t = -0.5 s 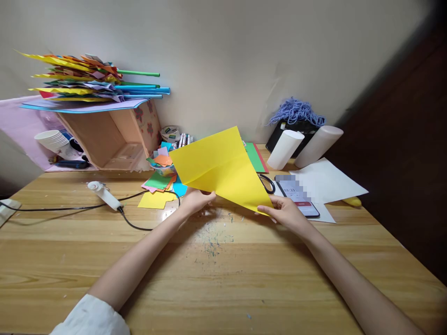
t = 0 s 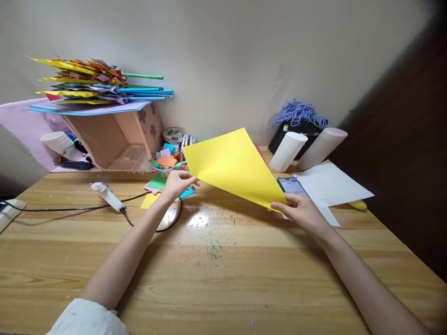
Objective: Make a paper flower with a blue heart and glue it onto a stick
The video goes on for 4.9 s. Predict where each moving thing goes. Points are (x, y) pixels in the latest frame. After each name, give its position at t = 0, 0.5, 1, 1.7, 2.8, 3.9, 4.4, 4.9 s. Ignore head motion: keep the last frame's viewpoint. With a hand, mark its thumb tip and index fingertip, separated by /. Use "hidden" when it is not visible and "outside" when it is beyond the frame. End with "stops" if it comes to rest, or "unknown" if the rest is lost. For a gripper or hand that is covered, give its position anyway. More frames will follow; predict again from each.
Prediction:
yellow paper sheet: (234, 167) (234, 175) (239, 168) (259, 177) (216, 160) (217, 179) (212, 164) (205, 155)
black scissors: (269, 185) (269, 185) (269, 185) (269, 185) (269, 185) (269, 185) (262, 183) (248, 195)
left hand: (198, 179)/(199, 184) (212, 187)/(212, 180) (223, 191)/(220, 193) (237, 202)/(236, 203) (197, 181)/(193, 182) (210, 181)/(206, 184) (196, 170)/(194, 173) (189, 164)/(188, 169)
right hand: (272, 203)/(270, 203) (279, 197)/(282, 206) (292, 186)/(289, 187) (258, 206)/(256, 213) (301, 181)/(296, 183) (267, 189)/(264, 187) (258, 189)/(261, 186) (263, 211)/(243, 218)

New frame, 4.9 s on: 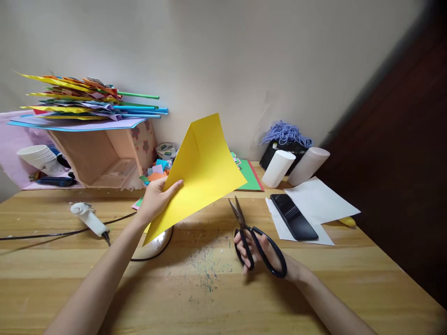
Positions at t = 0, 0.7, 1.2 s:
yellow paper sheet: (199, 173) (214, 186) (214, 186)
left hand: (183, 184)/(182, 187) (198, 194)/(195, 197) (200, 194)/(195, 199)

